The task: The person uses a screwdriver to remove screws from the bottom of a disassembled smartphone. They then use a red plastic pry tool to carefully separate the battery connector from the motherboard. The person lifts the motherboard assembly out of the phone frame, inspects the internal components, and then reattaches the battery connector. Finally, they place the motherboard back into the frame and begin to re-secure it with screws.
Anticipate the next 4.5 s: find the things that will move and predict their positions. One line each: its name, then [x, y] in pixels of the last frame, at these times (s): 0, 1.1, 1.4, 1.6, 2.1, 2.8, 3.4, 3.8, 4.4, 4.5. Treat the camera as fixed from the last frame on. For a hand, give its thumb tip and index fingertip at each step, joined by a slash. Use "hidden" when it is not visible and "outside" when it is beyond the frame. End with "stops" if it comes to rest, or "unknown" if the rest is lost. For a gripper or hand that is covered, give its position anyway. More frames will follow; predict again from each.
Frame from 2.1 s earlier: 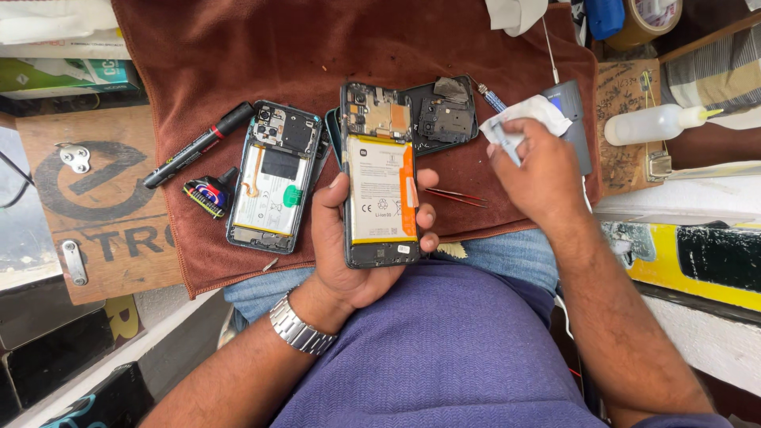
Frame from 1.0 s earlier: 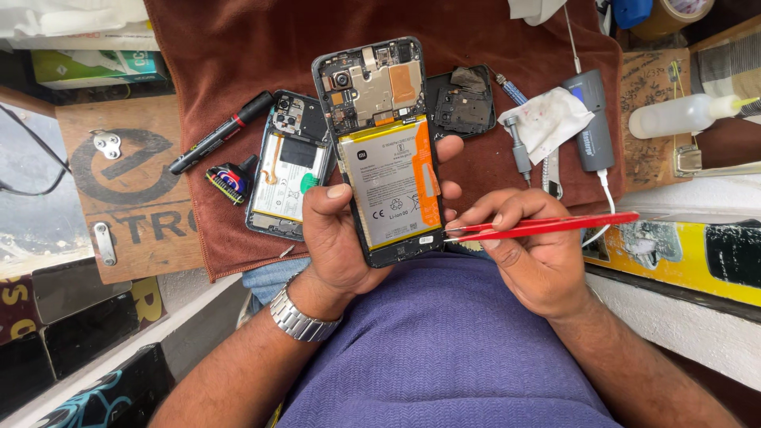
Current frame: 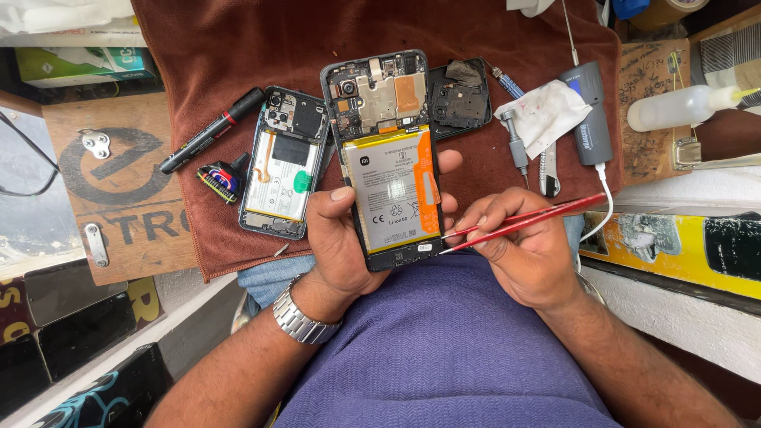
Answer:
opened smartphone with orange battery tab: [385, 160] [373, 155] [371, 153] [369, 156] [362, 164] [368, 175] [369, 176] [370, 178] [382, 178] [396, 179]
red tweezers: [526, 221] [581, 173] [567, 176] [566, 178] [594, 192] [540, 279] [528, 290] [506, 301] [566, 271] [580, 256]
small black speaker cover strip: [405, 254] [507, 167] [487, 173] stops
left hand: [345, 185]/[422, 139] [333, 165]/[404, 125] [333, 165]/[404, 125] [332, 169]/[400, 129] [339, 178]/[375, 115] [369, 205]/[366, 114] [380, 216]/[362, 117] [387, 219]/[357, 118] [347, 172]/[416, 132] [350, 170]/[437, 146]
right hand: [478, 239]/[485, 228] [564, 172]/[571, 165] [541, 174]/[549, 167] [530, 173]/[540, 166] [545, 172]/[565, 170] [475, 257]/[499, 249] [465, 257]/[483, 256] [460, 261]/[470, 264] [507, 243]/[531, 230] [518, 234]/[541, 224]

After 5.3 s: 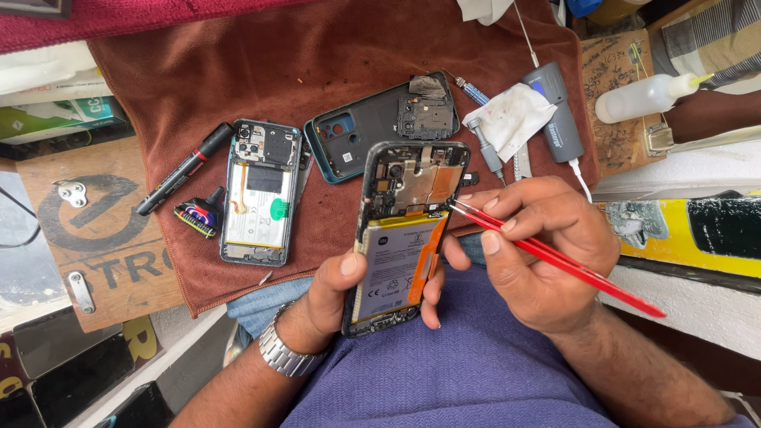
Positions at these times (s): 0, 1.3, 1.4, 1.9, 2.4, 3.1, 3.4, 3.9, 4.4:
opened smartphone with orange battery tab: [402, 238] [420, 259] [422, 260] [425, 262] [430, 266] [313, 199] [321, 199] [331, 197] [332, 196]
red tweezers: [555, 259] [574, 223] [576, 224] [577, 225] [587, 224] [465, 249] [455, 240] [444, 233] [443, 235]
left hand: [353, 254]/[450, 221] [374, 289]/[464, 226] [378, 293]/[466, 228] [382, 294]/[468, 230] [390, 301]/[470, 232] [259, 197]/[355, 171] [279, 212]/[370, 186] [299, 222]/[365, 178] [309, 216]/[366, 181]
right hand: [490, 234]/[514, 224] [492, 221]/[471, 193] [489, 223]/[472, 194] [488, 224]/[477, 197] [487, 229]/[486, 207] [409, 269]/[391, 256] [393, 271]/[378, 257] [389, 267]/[375, 255] [390, 264]/[372, 255]

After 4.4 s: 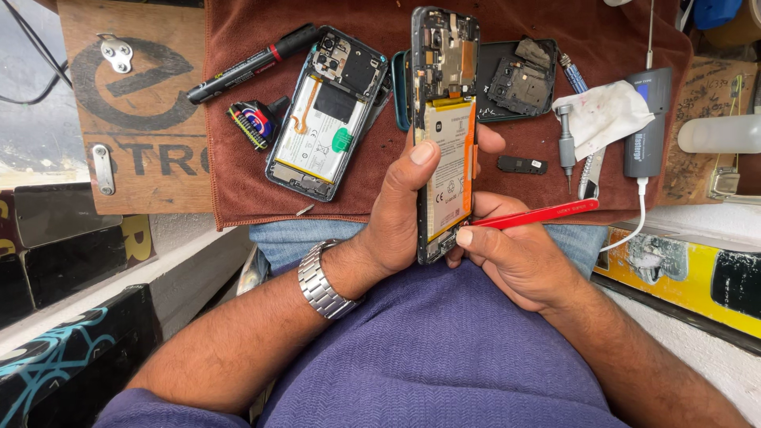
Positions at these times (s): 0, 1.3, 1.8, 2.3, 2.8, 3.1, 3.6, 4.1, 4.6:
opened smartphone with orange battery tab: [446, 138] [437, 135] [438, 136] [435, 133] [437, 133] [437, 134] [441, 135] [443, 136] [476, 167]
red tweezers: [530, 216] [528, 201] [526, 201] [531, 201] [530, 199] [529, 199] [525, 200] [527, 202] [613, 198]
left hand: [426, 151]/[477, 135] [423, 141]/[463, 120] [424, 143]/[467, 124] [421, 134]/[471, 131] [424, 141]/[462, 114] [426, 144]/[459, 112] [427, 147]/[468, 115] [429, 149]/[466, 124] [433, 164]/[515, 164]
right hand: [464, 230]/[438, 216] [464, 219]/[442, 217] [462, 221]/[441, 217] [472, 220]/[443, 214] [467, 223]/[445, 216] [466, 222]/[444, 215] [463, 225]/[441, 215] [461, 224]/[439, 218] [576, 166]/[541, 167]

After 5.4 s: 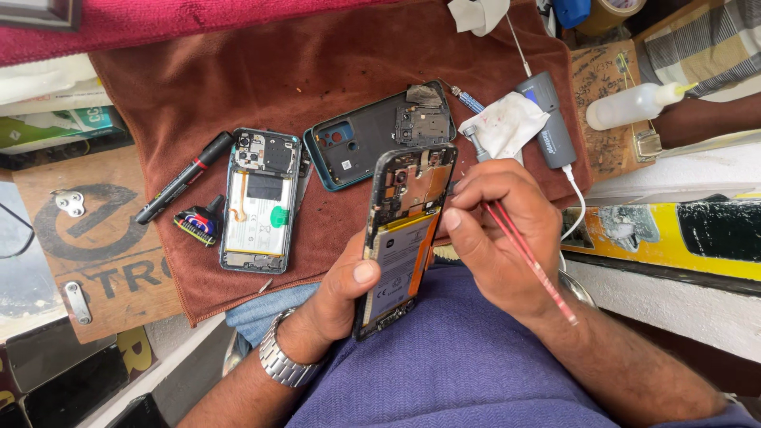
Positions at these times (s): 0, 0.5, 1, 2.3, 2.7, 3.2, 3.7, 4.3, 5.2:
opened smartphone with orange battery tab: [403, 240] [407, 241] [411, 242] [411, 226] [412, 227] [385, 203] [399, 196] [390, 218] [329, 217]
red tweezers: [523, 252] [499, 266] [501, 267] [493, 259] [496, 255] [485, 221] [492, 210] [487, 216] [506, 204]
left hand: [373, 267]/[436, 219] [389, 279]/[442, 220] [392, 283]/[441, 217] [439, 283]/[383, 158] [445, 282]/[385, 159] [388, 207]/[341, 152] [355, 191]/[374, 161] [416, 238]/[369, 160] [279, 201]/[381, 172]
right hand: [449, 213]/[459, 202] [433, 222]/[437, 206] [436, 224]/[441, 209] [437, 235]/[428, 205] [440, 230]/[434, 204] [434, 199]/[417, 173] [442, 187]/[424, 162] [429, 206]/[411, 187] [540, 169]/[465, 188]

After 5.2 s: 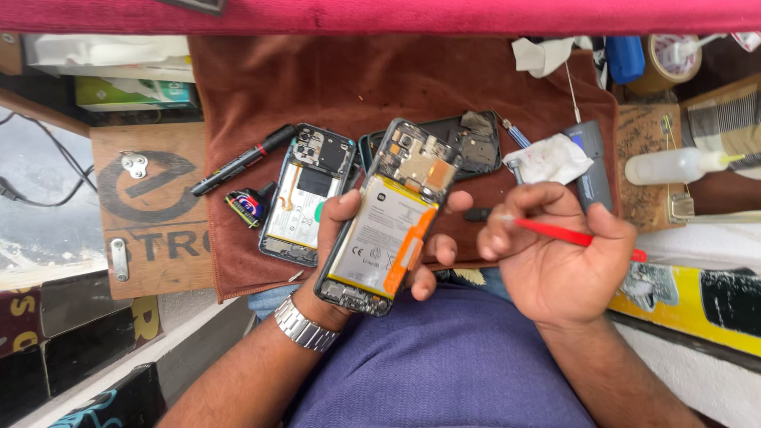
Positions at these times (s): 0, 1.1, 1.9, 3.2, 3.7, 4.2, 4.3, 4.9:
opened smartphone with orange battery tab: [390, 218] [405, 238] [376, 178] [412, 232] [415, 231] [380, 195] [347, 177] [400, 229]
red tweezers: [565, 235] [513, 225] [584, 169] hidden [545, 152] stops
black motherboard cover: [478, 143] [478, 143] [478, 143] [472, 146] [482, 164] [548, 175] [545, 177] [517, 182]
left hand: [350, 194]/[444, 184] [362, 217]/[445, 219] [346, 153]/[393, 148] [411, 263]/[428, 195] [415, 262]/[427, 195] [408, 223]/[373, 141] [368, 190]/[338, 129] [405, 214]/[411, 186]
right hand: [603, 207]/[525, 213] [467, 215]/[471, 174] [582, 185]/[566, 138] [471, 170]/[494, 138] [490, 175]/[507, 164] [546, 192]/[545, 152] [541, 191]/[537, 160] [535, 185]/[520, 172]

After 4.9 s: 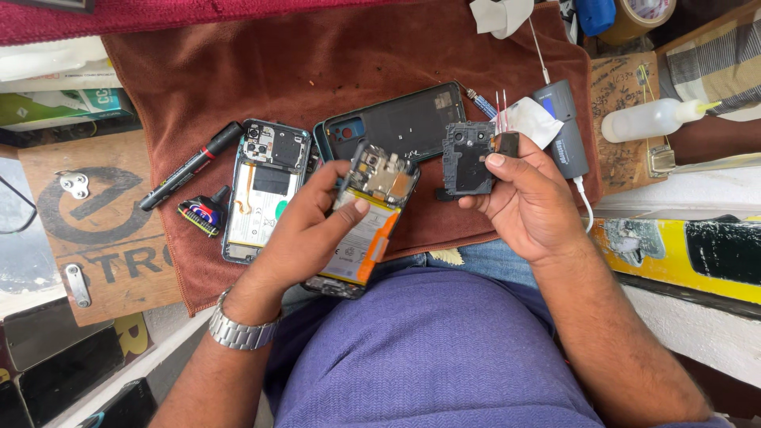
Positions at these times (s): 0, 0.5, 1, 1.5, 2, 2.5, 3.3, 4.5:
opened smartphone with orange battery tab: [363, 220] [366, 215] [379, 238] [375, 253] [390, 267] [418, 282] [424, 297] [441, 312]
black motherboard cover: [473, 158] [472, 172] [472, 160] [388, 220] [422, 269] [429, 347] [402, 368] [415, 383]
left hand: [365, 204]/[371, 174] [365, 201]/[368, 172] [390, 231]/[386, 190] [392, 242]/[386, 228] [396, 280]/[405, 263] [399, 314]/[419, 288] [384, 345]/[394, 258] [396, 340]/[398, 242]
right hand: [497, 158]/[481, 146] [499, 170]/[479, 151] [488, 189]/[503, 178] [428, 282]/[435, 208] [468, 273]/[477, 243] [442, 337]/[451, 307] [426, 351]/[430, 333] [442, 339]/[437, 355]

